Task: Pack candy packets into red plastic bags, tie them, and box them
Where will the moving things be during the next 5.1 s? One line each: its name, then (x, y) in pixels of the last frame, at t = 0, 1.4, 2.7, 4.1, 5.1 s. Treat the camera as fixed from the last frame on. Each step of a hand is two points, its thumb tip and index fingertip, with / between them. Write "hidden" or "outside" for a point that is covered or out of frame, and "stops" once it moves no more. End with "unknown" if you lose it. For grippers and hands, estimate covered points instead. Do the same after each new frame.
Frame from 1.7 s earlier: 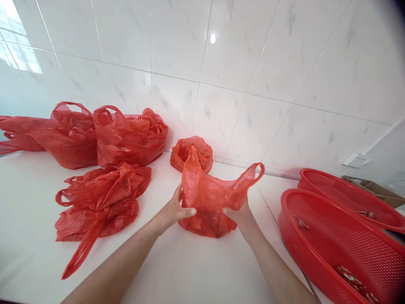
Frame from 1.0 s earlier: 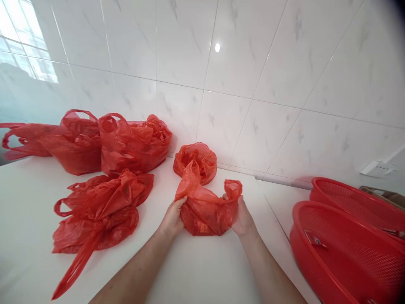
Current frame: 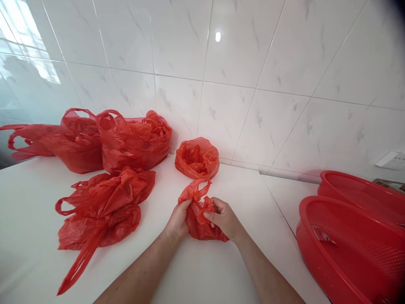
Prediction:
red plastic bag of candy: (204, 218) (206, 222) (214, 225) (207, 215) (140, 186)
left hand: (194, 198)/(197, 200) (199, 197)/(199, 206) (205, 208)/(204, 211) (213, 219)/(211, 203) (159, 200)/(166, 194)
right hand: (204, 211)/(205, 213) (223, 198)/(209, 201) (233, 198)/(236, 193) (210, 217)/(208, 210) (213, 210)/(211, 206)

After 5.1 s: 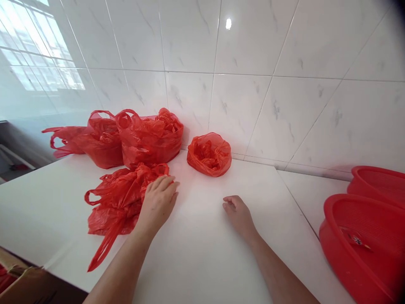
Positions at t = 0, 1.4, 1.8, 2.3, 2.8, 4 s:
red plastic bag: hidden hidden hidden (206, 158) (219, 191) (228, 190)
left hand: (173, 193)/(179, 188) (215, 152)/(211, 152) (205, 147)/(204, 143) (207, 153)/(208, 154) (211, 181)/(206, 187) (207, 187)/(203, 181)
right hand: (226, 204)/(224, 201) (229, 201)/(225, 200) (229, 200)/(225, 200) (219, 207)/(218, 185) (224, 181)/(220, 182) (269, 192)/(265, 193)

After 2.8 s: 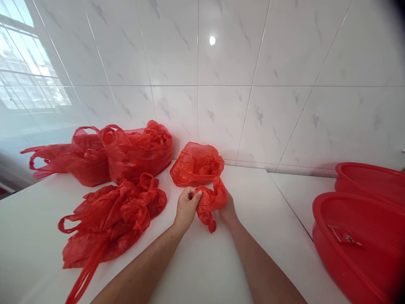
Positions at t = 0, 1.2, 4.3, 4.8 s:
red plastic bag: (210, 201) (219, 199) (220, 226) (221, 232)
right hand: (214, 190)/(211, 191) (259, 198)/(255, 199) (237, 216)/(237, 221) (228, 247)/(223, 222)

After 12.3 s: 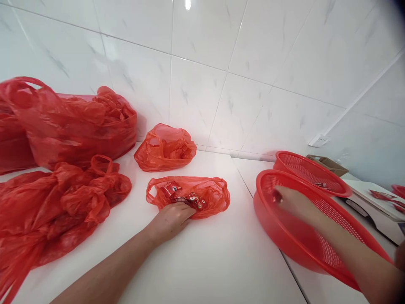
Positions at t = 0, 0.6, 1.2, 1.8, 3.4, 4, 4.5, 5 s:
red plastic bag: (189, 197) (188, 199) (189, 200) (198, 178) (191, 190) (191, 190) (192, 195) (186, 198)
dark red candy packet: hidden (195, 191) (186, 193) hidden hidden hidden hidden hidden
left hand: (190, 218)/(198, 217) (185, 209)/(190, 205) (163, 191)/(156, 175) (171, 138)/(165, 124) (186, 182)/(178, 169) (177, 179)/(178, 177) (183, 182)/(183, 178) (177, 179)/(172, 190)

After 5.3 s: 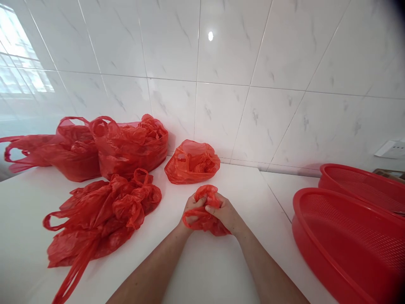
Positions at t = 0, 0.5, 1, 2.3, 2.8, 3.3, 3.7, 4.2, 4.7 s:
red plastic bag of candy: (136, 201) (136, 201) (136, 201) (136, 201) (136, 201) (136, 201) (136, 201) (130, 207) (133, 207)
red plastic bag: (209, 215) (217, 214) (214, 217) (223, 206) (225, 207) (211, 215) (158, 221) (145, 224) (138, 230)
left hand: (210, 195)/(209, 198) (218, 203)/(216, 206) (209, 196)/(210, 196) (194, 193)/(199, 188) (200, 201)/(197, 186) (210, 218)/(215, 209) (169, 205)/(165, 186) (146, 205)/(146, 192) (130, 210)/(135, 210)
right hand: (208, 204)/(204, 194) (217, 195)/(214, 198) (215, 204)/(218, 205) (241, 196)/(240, 193) (238, 197)/(237, 196) (224, 198)/(222, 195) (221, 199)/(219, 201) (220, 203)/(218, 201) (219, 203)/(218, 201)

